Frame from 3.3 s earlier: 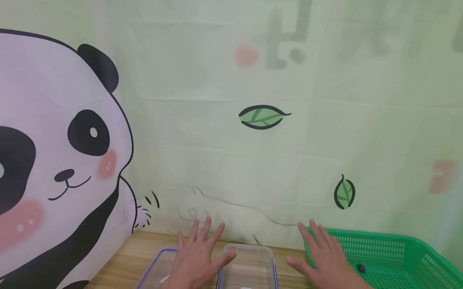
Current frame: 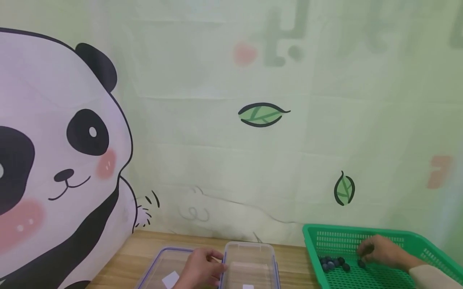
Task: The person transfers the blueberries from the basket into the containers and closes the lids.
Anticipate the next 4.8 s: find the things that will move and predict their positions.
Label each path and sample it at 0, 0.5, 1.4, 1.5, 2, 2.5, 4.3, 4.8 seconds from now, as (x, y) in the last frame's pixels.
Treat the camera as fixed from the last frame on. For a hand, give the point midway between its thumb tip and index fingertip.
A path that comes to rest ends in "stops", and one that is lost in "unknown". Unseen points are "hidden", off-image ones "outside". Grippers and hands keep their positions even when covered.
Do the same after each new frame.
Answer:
dark blueberry: (361, 263) (361, 265) (346, 227) (342, 223) (329, 215) (308, 232) hidden hidden
right hand: (346, 249) (345, 254) (333, 220) (329, 217) (319, 209) (299, 223) outside unknown

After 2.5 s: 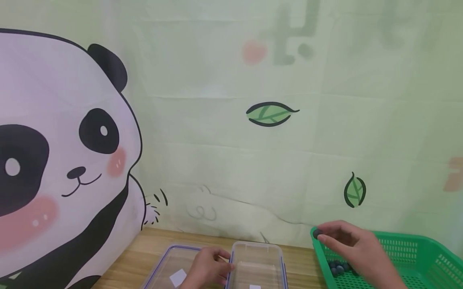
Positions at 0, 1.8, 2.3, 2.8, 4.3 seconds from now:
right hand: (308, 224) outside unknown

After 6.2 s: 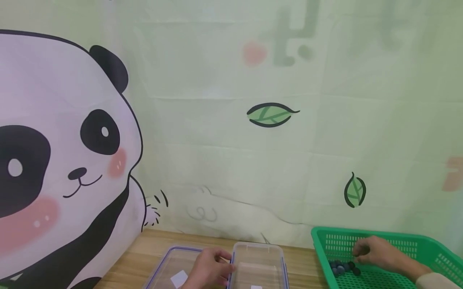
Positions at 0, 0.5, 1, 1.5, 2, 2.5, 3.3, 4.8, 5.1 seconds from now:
dark blueberry: (357, 271) (357, 272) (357, 272) (351, 246) (336, 226) (330, 217) (309, 235) hidden hidden
right hand: (340, 250) (342, 259) (343, 259) (338, 237) (326, 220) (320, 211) (301, 227) outside outside

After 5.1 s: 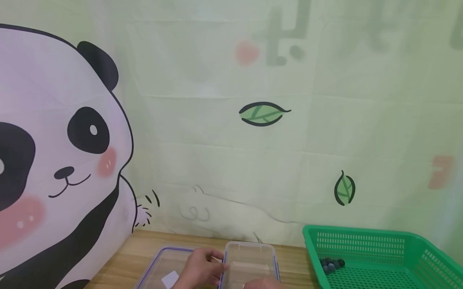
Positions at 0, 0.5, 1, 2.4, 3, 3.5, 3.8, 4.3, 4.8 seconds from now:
right hand: outside outside (246, 280) (292, 232) (309, 227) (319, 234) (325, 239) (328, 250) (332, 255)

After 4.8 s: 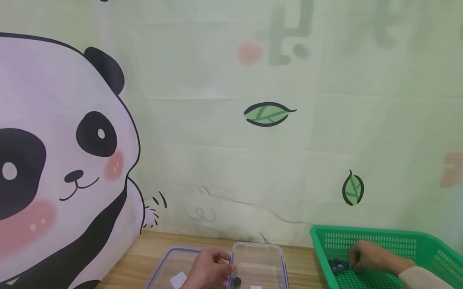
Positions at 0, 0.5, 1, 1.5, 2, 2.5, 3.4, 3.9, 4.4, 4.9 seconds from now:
dark blueberry: (352, 264) (355, 265) (345, 241) (334, 228) (317, 232) (299, 249) hidden hidden hidden hidden
right hand: (341, 256) (342, 258) (330, 231) (321, 221) (306, 224) (290, 239) (250, 288) outside unknown

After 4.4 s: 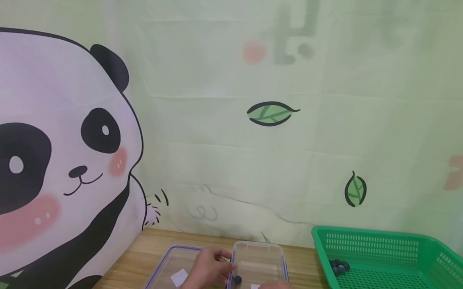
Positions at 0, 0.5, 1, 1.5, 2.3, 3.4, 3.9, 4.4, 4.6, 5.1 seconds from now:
dark blueberry: (346, 266) (346, 266) (346, 266) (346, 266) (346, 266) (346, 266) (345, 264) (345, 263) (344, 263) (339, 244)

